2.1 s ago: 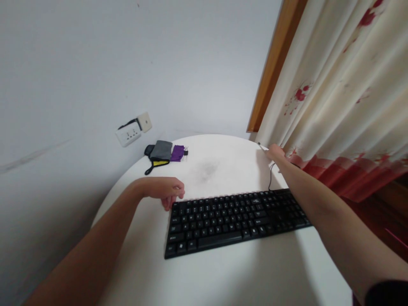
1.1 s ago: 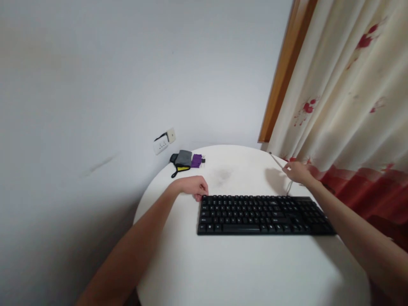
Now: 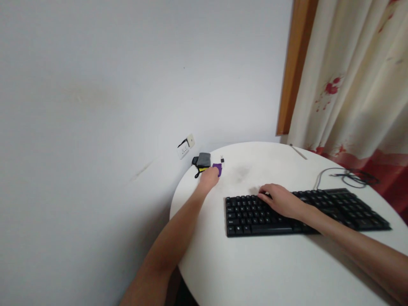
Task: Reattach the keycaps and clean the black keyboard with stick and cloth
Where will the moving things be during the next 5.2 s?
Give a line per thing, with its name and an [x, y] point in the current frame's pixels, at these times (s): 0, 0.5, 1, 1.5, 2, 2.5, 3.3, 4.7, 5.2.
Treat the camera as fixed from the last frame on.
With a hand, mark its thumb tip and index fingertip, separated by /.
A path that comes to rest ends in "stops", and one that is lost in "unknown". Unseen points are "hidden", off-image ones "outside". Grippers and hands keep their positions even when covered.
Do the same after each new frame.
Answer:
purple cleaning cloth: [217, 169] [243, 188] [252, 192] [262, 181] [231, 205] [229, 206] [240, 195] [227, 247] [249, 189]
left hand: [218, 177]/[218, 176] [236, 182]/[239, 182] [250, 183]/[250, 183] [232, 193]/[232, 194] [229, 205]/[228, 205] stops
right hand: [259, 195]/[259, 198] [253, 190]/[250, 174] [251, 189]/[247, 188] [261, 179]/[258, 178] [235, 207]/[230, 207] [235, 210]/[225, 207] [243, 199]/[234, 194] [232, 246]/[221, 251] [254, 192]/[247, 190]

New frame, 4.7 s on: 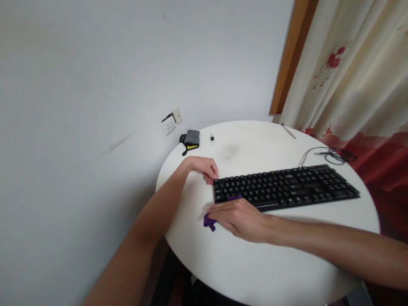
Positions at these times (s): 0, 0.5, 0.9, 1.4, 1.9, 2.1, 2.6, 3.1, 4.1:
purple cleaning cloth: [212, 221] [237, 166] [214, 210] [239, 165] [214, 217] [214, 220] [234, 181] [217, 222] [228, 181]
right hand: [217, 220]/[205, 225] [242, 169]/[235, 167] [221, 214]/[212, 216] [243, 167]/[236, 162] [221, 221]/[211, 223] [221, 215]/[209, 216] [241, 179]/[234, 179] [222, 219]/[211, 220] [234, 178]/[225, 174]

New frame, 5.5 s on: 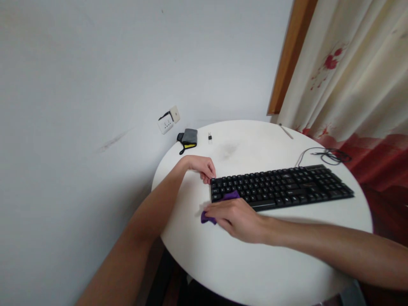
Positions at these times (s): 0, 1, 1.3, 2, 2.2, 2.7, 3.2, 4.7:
purple cleaning cloth: [210, 217] [214, 205] [222, 185] [209, 220] [212, 213] [234, 175] [216, 203] [226, 180]
right hand: [216, 216]/[202, 221] [221, 208]/[207, 209] [230, 184]/[218, 179] [218, 219]/[202, 223] [221, 207]/[206, 205] [240, 174]/[231, 171] [223, 197]/[211, 195] [230, 183]/[220, 180]

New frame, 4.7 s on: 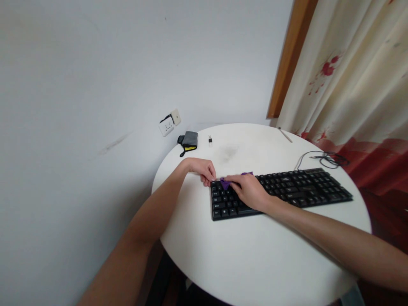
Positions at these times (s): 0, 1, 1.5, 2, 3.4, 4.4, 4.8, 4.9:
purple cleaning cloth: [227, 183] [219, 190] [219, 199] [238, 189] [218, 222] [230, 178] [234, 180] [228, 192]
right hand: [231, 185]/[221, 183] [224, 194]/[212, 192] [226, 195]/[215, 191] [232, 198]/[218, 195] [225, 219]/[217, 223] [238, 177]/[231, 178] [241, 187]/[234, 187] [234, 200]/[227, 202]

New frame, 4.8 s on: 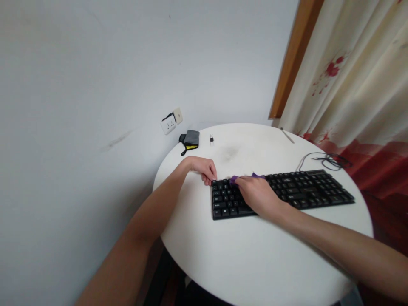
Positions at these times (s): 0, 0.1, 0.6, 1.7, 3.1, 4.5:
purple cleaning cloth: [235, 179] [229, 191] [237, 185] [235, 189] [232, 206] [227, 207]
left hand: [215, 182]/[215, 184] [215, 182]/[215, 184] [215, 182]/[215, 184] [215, 182]/[215, 183] [215, 181]/[214, 183] [207, 178]/[208, 179]
right hand: [242, 186]/[234, 187] [234, 200]/[227, 202] [243, 177]/[233, 175] [235, 189]/[224, 186] [231, 225]/[229, 224] [233, 218]/[231, 221]

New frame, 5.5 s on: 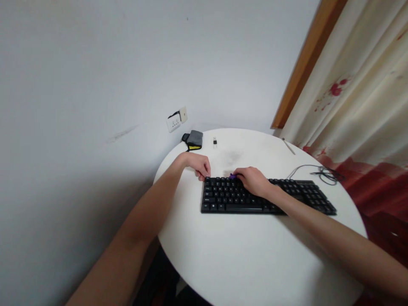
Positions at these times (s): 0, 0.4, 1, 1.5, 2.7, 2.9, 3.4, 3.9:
purple cleaning cloth: [233, 177] [229, 183] [253, 179] [239, 177] [241, 174] [243, 175] [244, 176] [237, 199]
right hand: [238, 175]/[232, 176] [233, 187]/[225, 187] [254, 170]/[248, 169] [243, 177]/[236, 178] [247, 172]/[241, 172] [248, 175]/[242, 175] [250, 175]/[243, 176] [228, 208]/[216, 205]

